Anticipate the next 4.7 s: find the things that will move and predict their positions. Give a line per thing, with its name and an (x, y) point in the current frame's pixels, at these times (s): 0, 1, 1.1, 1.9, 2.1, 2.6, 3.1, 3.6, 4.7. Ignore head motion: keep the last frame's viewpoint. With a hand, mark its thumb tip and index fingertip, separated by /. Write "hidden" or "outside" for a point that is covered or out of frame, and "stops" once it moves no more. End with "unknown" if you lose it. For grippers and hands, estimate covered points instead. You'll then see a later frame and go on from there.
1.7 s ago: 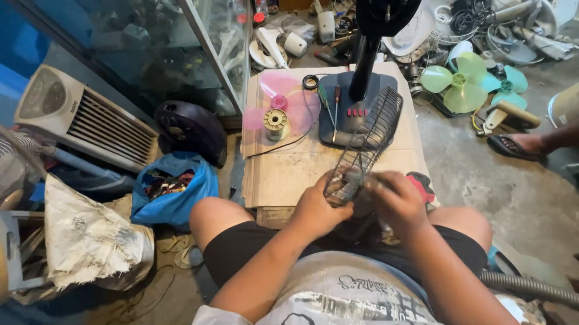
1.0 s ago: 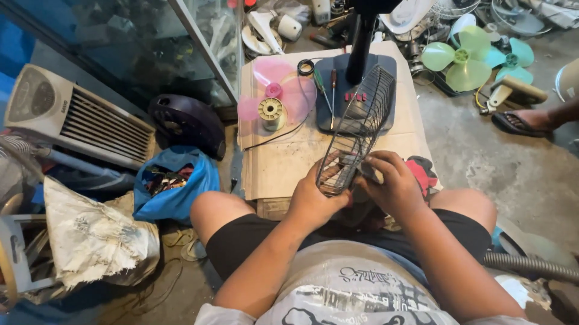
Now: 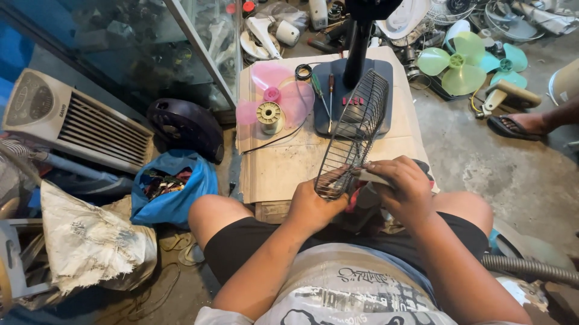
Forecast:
black wire fan guard: (355, 135) (360, 141) (360, 140) (363, 145) (355, 153) (363, 152) (358, 151) (358, 150) (356, 138)
left hand: (346, 198)/(346, 171) (354, 202)/(353, 188) (355, 202)/(353, 191) (356, 215)/(356, 184) (313, 210)/(363, 176) (358, 186)/(359, 174) (341, 167)/(343, 169) (338, 168)/(344, 159) (349, 199)/(324, 147)
right hand: (372, 174)/(368, 168) (368, 176)/(370, 175) (369, 177)/(371, 176) (367, 179)/(373, 183) (367, 180)/(372, 182) (365, 190)/(370, 185) (365, 190)/(370, 174) (363, 192)/(363, 180) (363, 180)/(359, 180)

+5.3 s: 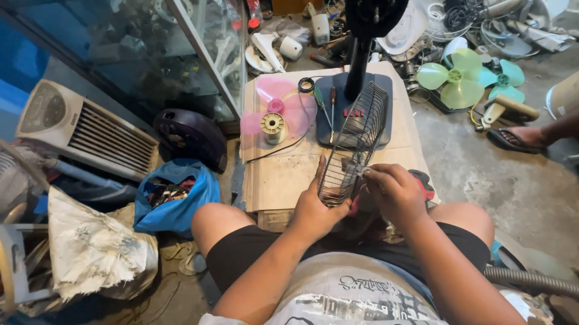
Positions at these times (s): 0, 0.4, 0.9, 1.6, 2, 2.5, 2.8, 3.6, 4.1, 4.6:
black wire fan guard: (355, 144) (358, 147) (351, 143) (351, 145) (352, 147) (354, 155) (355, 158) (349, 158) (349, 158) (352, 146)
left hand: (352, 204)/(328, 158) (355, 207)/(344, 191) (350, 205)/(345, 179) (348, 204)/(344, 193) (351, 206)/(348, 190) (294, 191)/(351, 171) (354, 191)/(354, 176) (362, 179)/(358, 174) (316, 180)/(349, 173) (357, 209)/(344, 172)
right hand: (369, 177)/(368, 176) (369, 183)/(367, 178) (368, 184)/(367, 174) (384, 186)/(378, 179) (382, 183)/(377, 178) (370, 186)/(368, 178) (363, 189)/(361, 182) (364, 191)/(361, 189) (359, 191)/(359, 187) (363, 181)/(363, 183)

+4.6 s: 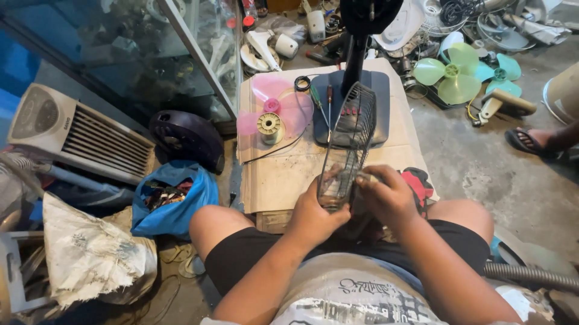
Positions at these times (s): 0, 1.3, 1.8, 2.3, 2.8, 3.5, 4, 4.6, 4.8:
black wire fan guard: (348, 146) (337, 152) (336, 152) (341, 156) (345, 158) (339, 156) stops
grey, red and black rag: (394, 195) (396, 203) (394, 201) (400, 201) (401, 209) (391, 209) (389, 210) stops
left hand: (355, 210)/(341, 173) (345, 207)/(327, 184) (320, 190)/(326, 189) (326, 189)/(330, 190) (334, 190)/(336, 192) (325, 180)/(326, 189) stops
right hand: (360, 182)/(360, 183) (336, 215)/(336, 210) (345, 202)/(345, 196) (350, 201)/(348, 192) (356, 216)/(355, 207) (357, 209)/(359, 205) (362, 210)/(362, 206) (371, 210)/(368, 206) (365, 210)/(363, 207)

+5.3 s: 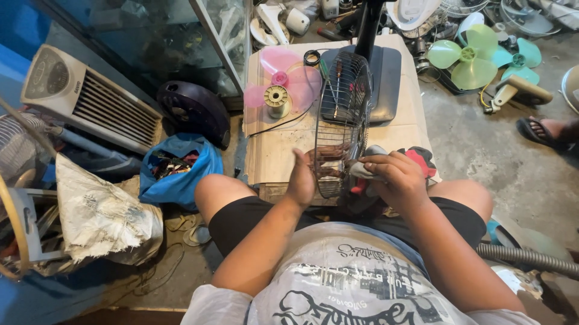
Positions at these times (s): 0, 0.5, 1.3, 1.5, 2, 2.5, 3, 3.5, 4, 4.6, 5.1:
black wire fan guard: (344, 124) (342, 128) (354, 126) (354, 126) (360, 119) (353, 115) (355, 115) (351, 112) (351, 115) (349, 115) (348, 123)
grey, red and black rag: (389, 173) (392, 174) (397, 173) (397, 172) (401, 170) (402, 168) (400, 169) (397, 169) (394, 171) stops
left hand: (295, 148)/(337, 153) (333, 156)/(339, 150) (335, 154)/(349, 153) (352, 157)/(353, 155) (367, 193)/(342, 140) (351, 171)/(335, 140) (345, 177)/(336, 144) (347, 175)/(342, 152) (349, 178)/(342, 166) (350, 178)/(345, 165) (345, 167)/(341, 148)
right hand: (365, 170)/(364, 167) (364, 171)/(363, 168) (364, 174)/(364, 165) (365, 174)/(365, 161) (362, 171)/(361, 168) (349, 180)/(349, 169) (361, 174)/(353, 166) (357, 174)/(366, 153) (363, 169)/(366, 159) (361, 168)/(363, 160) (358, 167)/(361, 161)

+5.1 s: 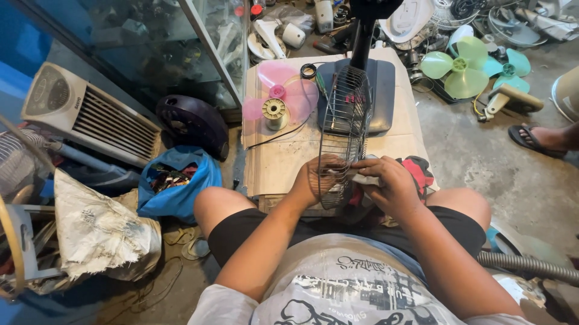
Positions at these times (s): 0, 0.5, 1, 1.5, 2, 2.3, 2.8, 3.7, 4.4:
black wire fan guard: (346, 135) (353, 139) (353, 129) (355, 127) (355, 127) (351, 125) (346, 127) (350, 136) (368, 133)
grey, red and black rag: (391, 184) (393, 184) (399, 180) (408, 177) (405, 178) (402, 179) (397, 181) (395, 182) (402, 182)
left hand: (344, 178)/(339, 160) (331, 166)/(339, 166) (357, 195)/(344, 156) (350, 191)/(343, 152) (354, 189)/(347, 157) (343, 189)/(341, 159) (350, 187)/(340, 166) (348, 166)/(347, 163) (361, 199)/(353, 165)
right hand: (357, 179)/(360, 173) (357, 182)/(360, 169) (362, 166)/(363, 166) (354, 191)/(355, 173) (352, 185)/(360, 171) (359, 177)/(364, 171) (363, 177)/(371, 176) (357, 181)/(362, 174) (368, 178)/(366, 177)

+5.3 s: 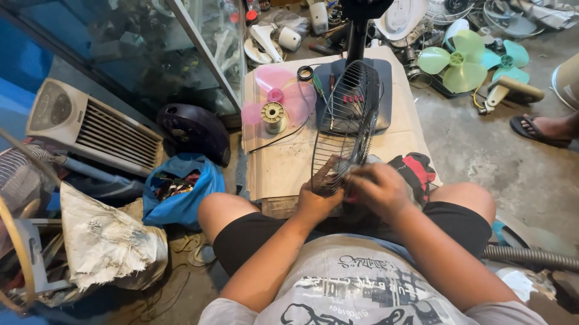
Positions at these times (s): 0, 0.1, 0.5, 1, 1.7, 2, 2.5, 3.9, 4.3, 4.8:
black wire fan guard: (347, 127) (350, 128) (352, 127) (353, 128) (344, 126) (347, 129) (348, 126) (364, 118) (360, 116) (366, 102)
grey, red and black rag: (394, 181) (394, 182) (394, 181) (389, 182) (385, 183) (387, 182) (395, 167) (401, 147) (408, 153) (415, 152)
left hand: (345, 192)/(335, 162) (347, 193)/(337, 163) (348, 190)/(340, 164) (350, 188)/(347, 173) (350, 185)/(342, 174) (328, 191)/(336, 159) (344, 179)/(345, 166) (356, 171)/(346, 151) (359, 176)/(354, 162) (348, 144)/(323, 103)
right hand: (352, 179)/(355, 178) (357, 171)/(357, 171) (357, 173)/(359, 171) (364, 185)/(365, 184) (362, 188)/(366, 186) (357, 182)/(359, 177) (354, 178)/(351, 168) (365, 160)/(372, 152) (367, 159)/(368, 149) (356, 168)/(359, 154)

